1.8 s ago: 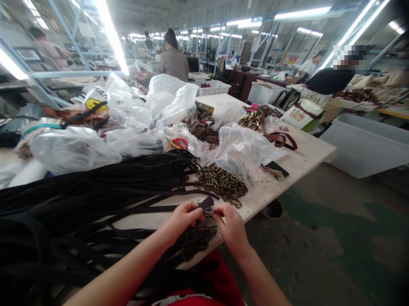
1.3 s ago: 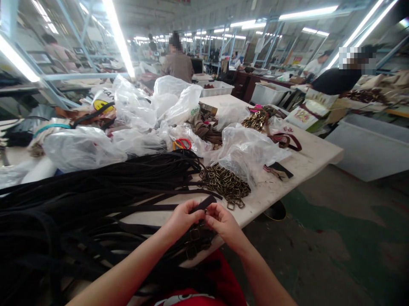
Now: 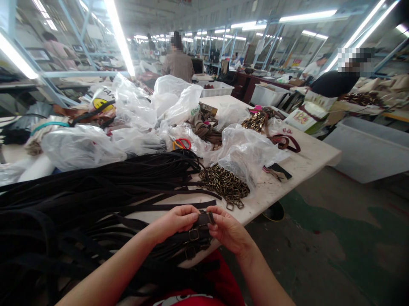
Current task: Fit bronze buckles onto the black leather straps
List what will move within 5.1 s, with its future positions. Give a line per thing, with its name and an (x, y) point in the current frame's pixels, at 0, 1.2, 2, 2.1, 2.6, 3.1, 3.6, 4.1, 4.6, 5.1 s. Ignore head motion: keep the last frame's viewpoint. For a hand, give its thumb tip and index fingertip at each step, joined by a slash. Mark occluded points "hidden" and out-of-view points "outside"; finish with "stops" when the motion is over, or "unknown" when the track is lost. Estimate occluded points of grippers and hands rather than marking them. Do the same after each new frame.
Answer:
black leather strap: (202, 218) (196, 219) (191, 224) (191, 224) hidden hidden hidden hidden hidden hidden
bronze buckle: (210, 218) (197, 215) (201, 220) (201, 220) (201, 220) (201, 220) (201, 220) (201, 220) (201, 220) hidden
black leather strap: (169, 207) (169, 207) (202, 208) (204, 206) (208, 206) (207, 207) (197, 203) (191, 202) (199, 211) (203, 213)
bronze buckle: hidden (229, 208) (229, 208) (229, 208) (228, 207) (227, 211) (204, 209) (200, 205) (210, 208) (203, 215)
left hand: (200, 215)/(200, 222) (194, 218)/(194, 221) (204, 206)/(201, 203) (202, 206)/(201, 203) (204, 208)/(203, 212) (203, 209)/(200, 214) (201, 208)/(200, 211) (197, 206)/(197, 213) (199, 210)/(195, 218) (201, 212)/(206, 205)
right hand: (212, 216)/(209, 211) (196, 218)/(198, 218) (222, 220)/(221, 217) (228, 216)/(228, 212) (229, 211)/(229, 208) (229, 207)/(230, 209) (205, 209)/(202, 207) (203, 206)/(201, 206) (213, 207)/(212, 206) (202, 214)/(203, 214)

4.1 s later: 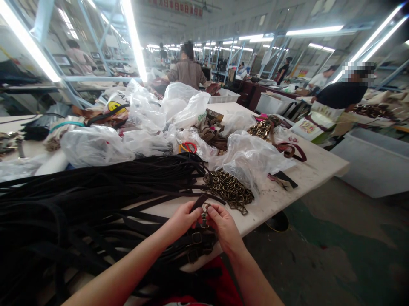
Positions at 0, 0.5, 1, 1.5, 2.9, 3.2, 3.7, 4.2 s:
black leather strap: (199, 202) (207, 212) (210, 214) (202, 212) (187, 220) (195, 223) (195, 223) hidden
bronze buckle: (206, 207) (215, 210) (208, 217) (204, 213) (202, 222) (205, 225) stops
black leather strap: hidden hidden hidden hidden (177, 197) (203, 209) (205, 207) (202, 203)
bronze buckle: hidden hidden hidden hidden hidden hidden (228, 205) (208, 208)
left hand: (203, 209)/(201, 215) (204, 212)/(199, 220) (206, 214)/(211, 207) (200, 212)/(202, 210) (172, 204)/(171, 202) (192, 213)/(191, 216) (197, 211)/(194, 215) (196, 207)/(193, 210)
right hand: (208, 208)/(206, 209) (219, 210)/(217, 209) (207, 216)/(207, 217) (203, 213)/(206, 216) (201, 216)/(199, 217) (231, 208)/(228, 207) (230, 205)/(232, 207) (208, 207)/(209, 204)

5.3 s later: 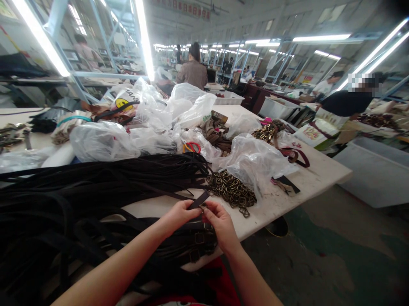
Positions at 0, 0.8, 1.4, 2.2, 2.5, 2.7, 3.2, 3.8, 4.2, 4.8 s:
black leather strap: (199, 201) (206, 206) (207, 211) (191, 204) (193, 202) (192, 204) (197, 216) (197, 216) (204, 213) (194, 218)
bronze buckle: (203, 208) (215, 205) (202, 217) (191, 208) (190, 207) (192, 207) (201, 216) (206, 217) stops
left hand: (203, 211)/(203, 210) (204, 208)/(200, 215) (200, 208)/(201, 207) (189, 203)/(189, 202) (187, 205)/(189, 207) (191, 210)/(191, 204) (190, 213)/(189, 204) (196, 208)/(197, 208) (201, 216)/(201, 217) (189, 201)/(190, 204)
right hand: (205, 209)/(206, 203) (215, 204)/(215, 204) (201, 210)/(202, 210) (191, 206)/(194, 208) (190, 207)/(194, 209) (195, 206)/(194, 209) (219, 211)/(217, 207) (209, 217)/(207, 217) (210, 216)/(211, 221) (214, 198)/(211, 199)

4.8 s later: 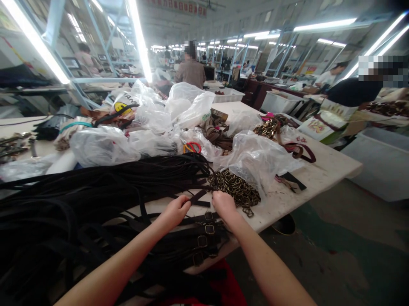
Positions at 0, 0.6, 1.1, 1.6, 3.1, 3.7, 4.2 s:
black leather strap: (197, 197) (190, 196) (198, 195) (205, 199) (211, 216) (207, 224) (197, 219)
bronze buckle: hidden (221, 211) (215, 208) (210, 206) (220, 213) (211, 224) (202, 224)
left hand: (190, 202)/(191, 205) (195, 205)/(196, 204) (196, 201)/(196, 204) (203, 204)/(201, 210) (207, 218)/(205, 226) (209, 232)/(211, 233) (195, 218)/(195, 219)
right hand: (215, 198)/(213, 200) (221, 208)/(222, 205) (217, 208)/(214, 201) (214, 208)/(212, 201) (221, 214)/(220, 213) (207, 224)/(209, 227) (202, 222)/(206, 223)

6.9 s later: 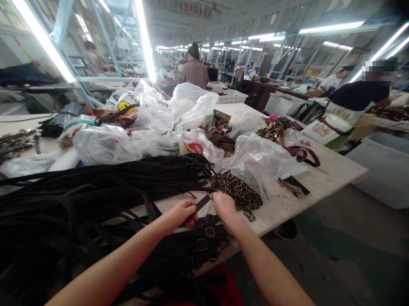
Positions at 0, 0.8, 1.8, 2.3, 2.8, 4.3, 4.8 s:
black leather strap: (202, 202) (201, 198) (198, 202) (205, 224) (212, 223) (201, 217) (205, 211)
bronze buckle: hidden (204, 208) (208, 209) (213, 222) (206, 230) (206, 214) (211, 215)
left hand: (197, 209)/(199, 211) (201, 206)/(199, 210) (198, 207)/(200, 212) (202, 226)/(198, 235) (206, 220)/(208, 220) (206, 224)/(207, 212) (196, 218)/(197, 198)
right hand: (216, 198)/(213, 201) (207, 208)/(209, 209) (212, 210)/(211, 205) (215, 219)/(210, 216) (205, 226)/(207, 225) (208, 214)/(209, 209) (232, 215)/(234, 210)

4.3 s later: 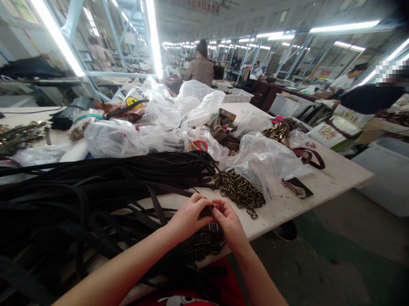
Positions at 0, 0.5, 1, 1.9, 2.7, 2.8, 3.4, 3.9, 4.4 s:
black leather strap: (206, 211) (210, 206) (186, 210) (190, 213) hidden hidden hidden hidden hidden
bronze buckle: (212, 208) (215, 210) (210, 216) (204, 212) hidden hidden hidden hidden hidden
black leather strap: hidden hidden hidden (196, 190) (221, 210) (222, 209) (214, 206) (204, 181) (189, 170)
left hand: (211, 218)/(212, 206) (200, 212)/(202, 194) (163, 206)/(157, 210) (186, 197)/(187, 197) (220, 216)/(221, 214) (219, 213)/(217, 217) (210, 209)/(206, 218) (195, 185)/(198, 180) (181, 175)/(184, 169)
right hand: (214, 208)/(214, 204) (236, 211)/(237, 206) (215, 207)/(210, 200) (211, 209)/(207, 201) (226, 216)/(227, 215) (227, 213)/(228, 212) (224, 202)/(224, 206) (219, 158)/(217, 156) (197, 146)/(200, 142)

